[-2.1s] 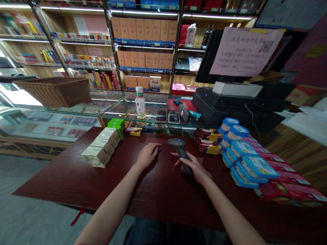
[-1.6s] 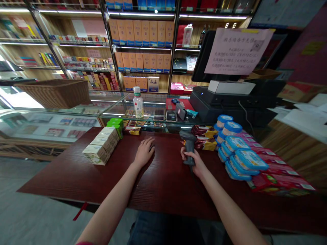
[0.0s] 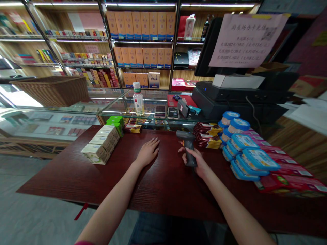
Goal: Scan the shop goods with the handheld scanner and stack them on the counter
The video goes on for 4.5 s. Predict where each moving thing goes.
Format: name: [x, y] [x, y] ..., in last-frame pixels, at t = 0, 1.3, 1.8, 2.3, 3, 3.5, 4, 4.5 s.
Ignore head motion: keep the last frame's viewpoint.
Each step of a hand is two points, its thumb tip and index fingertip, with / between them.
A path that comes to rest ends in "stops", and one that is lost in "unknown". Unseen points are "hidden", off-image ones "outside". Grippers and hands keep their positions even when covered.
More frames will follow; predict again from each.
dark gray handheld barcode scanner: [188, 143] [190, 143] [191, 143] [191, 143] [214, 148] [228, 162] [183, 151] [187, 153]
maroon and yellow snack packet: [210, 136] [210, 136] [210, 136] [210, 136] [208, 138] [206, 139] [173, 136] [159, 131]
left hand: [158, 149]/[160, 142] [158, 149]/[160, 141] [158, 149]/[160, 141] [158, 149]/[160, 141] [182, 148]/[186, 138] [195, 142]/[199, 138] [166, 141]/[165, 140] [151, 135]/[154, 132]
right hand: [185, 148]/[182, 145] [186, 149]/[184, 143] [186, 148]/[184, 142] [186, 148]/[184, 143] [205, 153]/[207, 149] [219, 167]/[220, 160] [178, 161]/[180, 155] [181, 162]/[182, 155]

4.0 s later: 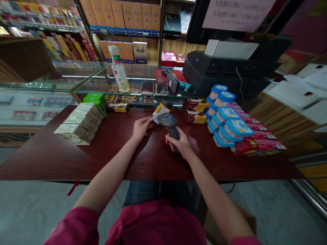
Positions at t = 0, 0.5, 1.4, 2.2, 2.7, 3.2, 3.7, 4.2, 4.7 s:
dark gray handheld barcode scanner: [170, 126] [173, 127] [171, 127] [209, 131] [194, 130] [163, 126] stops
maroon and yellow snack packet: [160, 113] [145, 107] [119, 102] [118, 105] [118, 105] [118, 105] [118, 105] hidden hidden
maroon and yellow snack packet: hidden hidden hidden [195, 112] [173, 114] [148, 114] [138, 108] [118, 102] [117, 103]
left hand: [153, 118]/[153, 117] [137, 113]/[140, 109] [125, 116]/[122, 107] [181, 123]/[186, 113] [164, 117]/[166, 113] [143, 117]/[143, 116] [131, 114]/[133, 110] [111, 113]/[116, 105] [121, 115]/[120, 105]
right hand: [164, 135]/[167, 130] [167, 136]/[169, 130] [166, 136]/[167, 131] [196, 136]/[202, 131] [186, 137]/[187, 130] [159, 137]/[161, 132] [159, 137]/[160, 131] [159, 137]/[161, 136] [160, 137]/[161, 131]

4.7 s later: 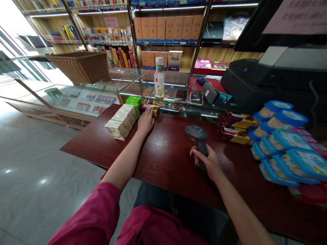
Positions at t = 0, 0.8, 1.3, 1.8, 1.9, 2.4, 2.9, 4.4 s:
dark gray handheld barcode scanner: [199, 140] [251, 153] [222, 152] [225, 153] [221, 150] [197, 137] [199, 138] [196, 136]
maroon and yellow snack packet: hidden [239, 133] [202, 130] [195, 124] [184, 119] [153, 104] stops
left hand: [153, 118]/[153, 109] [221, 136]/[232, 133] [190, 131]/[190, 129] [183, 127]/[185, 124] [173, 122]/[176, 119] [145, 115]/[150, 109] [152, 120]/[152, 109] [178, 122]/[178, 121]
right hand: [193, 149]/[193, 142] [237, 155]/[240, 151] [218, 163]/[213, 153] [220, 161]/[214, 152] [216, 157]/[211, 149] [193, 144]/[189, 140] [196, 143]/[192, 139] [190, 147]/[191, 142]

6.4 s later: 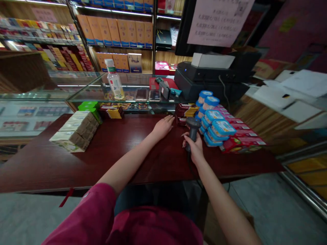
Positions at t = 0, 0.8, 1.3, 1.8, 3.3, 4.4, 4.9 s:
dark gray handheld barcode scanner: [193, 129] [180, 132] [176, 133] [141, 134] [188, 128] [166, 130] [148, 129]
maroon and yellow snack packet: [184, 119] [167, 119] [150, 112] [109, 106] [114, 105] hidden hidden
maroon and yellow snack packet: hidden hidden hidden hidden [179, 117] [127, 107] [111, 105]
left hand: [172, 125]/[175, 118] [162, 123]/[162, 122] [143, 118]/[146, 115] [107, 112]/[112, 111] [172, 122]/[174, 119] [122, 112]/[124, 108] [106, 111]/[111, 107]
right hand: [184, 134]/[189, 130] [175, 141]/[176, 137] [172, 140]/[172, 136] [138, 142]/[140, 138] [180, 133]/[184, 130] [163, 137]/[162, 132] [146, 136]/[146, 132]

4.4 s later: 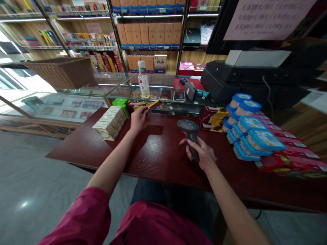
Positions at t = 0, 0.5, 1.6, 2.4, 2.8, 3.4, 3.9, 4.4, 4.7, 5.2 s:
dark gray handheld barcode scanner: [190, 133] [172, 129] [227, 135] [189, 129] [180, 131] [179, 132] [179, 131] [182, 131] [183, 132] [222, 135]
maroon and yellow snack packet: [153, 105] [138, 103] [139, 103] [139, 103] [139, 103] hidden hidden hidden hidden hidden
maroon and yellow snack packet: hidden hidden [212, 128] [173, 117] [167, 118] [139, 103] stops
left hand: [147, 110]/[150, 107] [134, 108]/[138, 105] [205, 133]/[210, 125] [168, 121]/[171, 121] [164, 122]/[166, 120] [138, 112]/[141, 105] [136, 109]/[138, 103] [138, 110]/[141, 104] [137, 110]/[138, 103] [193, 118]/[202, 109]
right hand: [187, 140]/[185, 134] [169, 136]/[168, 132] [213, 140]/[219, 136] [185, 139]/[184, 132] [176, 140]/[174, 133] [175, 140]/[175, 134] [175, 140]/[175, 134] [177, 139]/[177, 133] [178, 139]/[178, 133] [210, 137]/[216, 139]

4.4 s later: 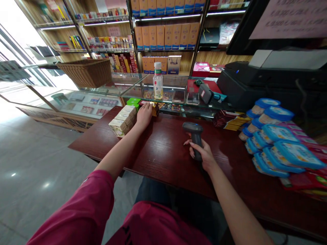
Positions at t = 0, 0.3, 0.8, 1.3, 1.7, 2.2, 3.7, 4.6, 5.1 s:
dark gray handheld barcode scanner: [195, 134] [196, 135] [240, 143] [239, 140] [209, 142] [211, 142] [188, 133] [244, 141] [231, 138]
maroon and yellow snack packet: [231, 114] [231, 114] [231, 114] [227, 114] [196, 122] [192, 120] [149, 119] stops
maroon and yellow snack packet: hidden hidden hidden hidden [232, 114] [232, 114] [232, 114] [236, 115] [214, 115]
left hand: [151, 110]/[154, 104] [150, 110]/[151, 103] [208, 121]/[218, 112] [216, 119]/[222, 115] [189, 127]/[188, 125] [184, 126]/[186, 123] [150, 124]/[150, 120] [226, 124]/[235, 115] [206, 120]/[209, 117]
right hand: [189, 142]/[189, 135] [191, 142]/[190, 136] [227, 144]/[232, 146] [227, 147]/[230, 144] [206, 153]/[206, 146] [207, 152]/[207, 148] [186, 141]/[185, 135] [231, 144]/[236, 145] [223, 148]/[224, 144]

